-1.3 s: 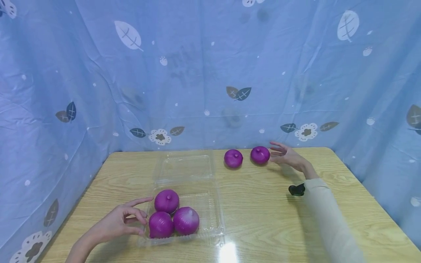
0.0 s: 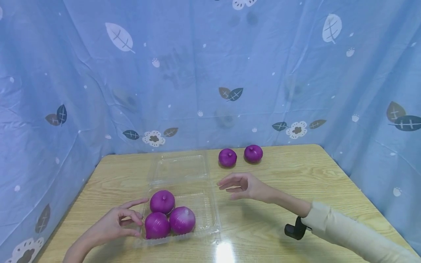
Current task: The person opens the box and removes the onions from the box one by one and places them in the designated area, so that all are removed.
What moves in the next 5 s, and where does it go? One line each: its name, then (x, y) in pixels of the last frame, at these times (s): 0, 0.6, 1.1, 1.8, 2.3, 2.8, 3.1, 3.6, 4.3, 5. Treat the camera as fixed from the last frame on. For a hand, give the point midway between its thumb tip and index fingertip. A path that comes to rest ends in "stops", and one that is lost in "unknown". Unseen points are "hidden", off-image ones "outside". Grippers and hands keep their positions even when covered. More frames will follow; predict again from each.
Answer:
purple onion: (182, 221) (182, 221) (182, 221) (183, 219) (187, 213) (191, 211) (192, 211) (194, 205) (193, 202) (201, 204)
right hand: (226, 192) (203, 214) (182, 216) (179, 221) (178, 217) (183, 217) (185, 219) (187, 211) (188, 205) (195, 209)

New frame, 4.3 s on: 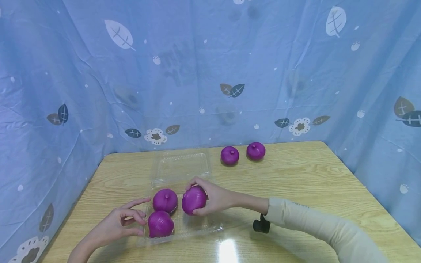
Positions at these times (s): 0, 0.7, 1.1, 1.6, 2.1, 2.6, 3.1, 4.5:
purple onion: (195, 200) (203, 202) (224, 196) (246, 189) (264, 184) (286, 170) (298, 162) (290, 153)
right hand: (190, 203) (197, 208) (220, 202) (242, 193) (262, 184) (286, 171) (298, 161) (291, 151)

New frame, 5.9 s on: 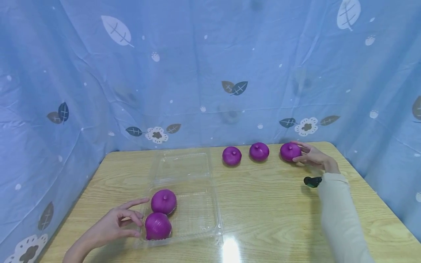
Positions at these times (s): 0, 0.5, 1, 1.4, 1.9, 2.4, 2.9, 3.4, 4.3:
right hand: (295, 152) (295, 152) (295, 151) (296, 151) (300, 150) (312, 145) (305, 155) (288, 172) (231, 189)

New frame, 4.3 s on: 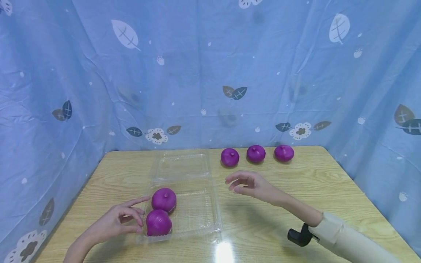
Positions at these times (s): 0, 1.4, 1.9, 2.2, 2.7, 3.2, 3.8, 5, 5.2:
purple onion: (164, 200) (164, 200) (165, 201) (170, 201) (170, 204) (193, 207) (193, 211) (214, 209) (219, 212)
right hand: (232, 187) (158, 195) (157, 189) (162, 184) (154, 185) (181, 197) (190, 217) (206, 214) (211, 215)

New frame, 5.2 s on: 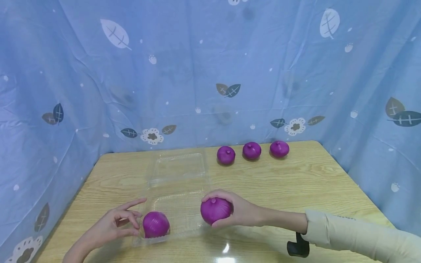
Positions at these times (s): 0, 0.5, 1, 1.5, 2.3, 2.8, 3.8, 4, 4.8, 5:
purple onion: (216, 210) (232, 211) (238, 218) (238, 209) (238, 193) (233, 189) (231, 181) stops
right hand: (207, 215) (229, 215) (239, 222) (239, 214) (237, 196) (232, 191) (231, 182) stops

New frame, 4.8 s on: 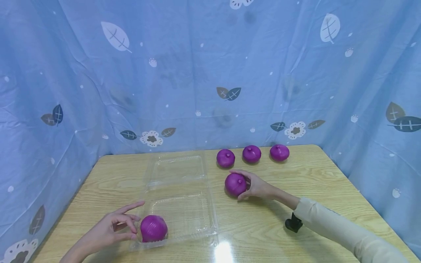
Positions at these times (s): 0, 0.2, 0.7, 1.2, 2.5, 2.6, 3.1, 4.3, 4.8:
purple onion: (154, 229) (154, 229) (154, 229) (154, 229) (154, 229) (154, 229) (154, 229) (194, 210) (200, 198)
right hand: (235, 186) (234, 186) (233, 185) (240, 181) (170, 213) (164, 213) (147, 220) (188, 214) (192, 203)

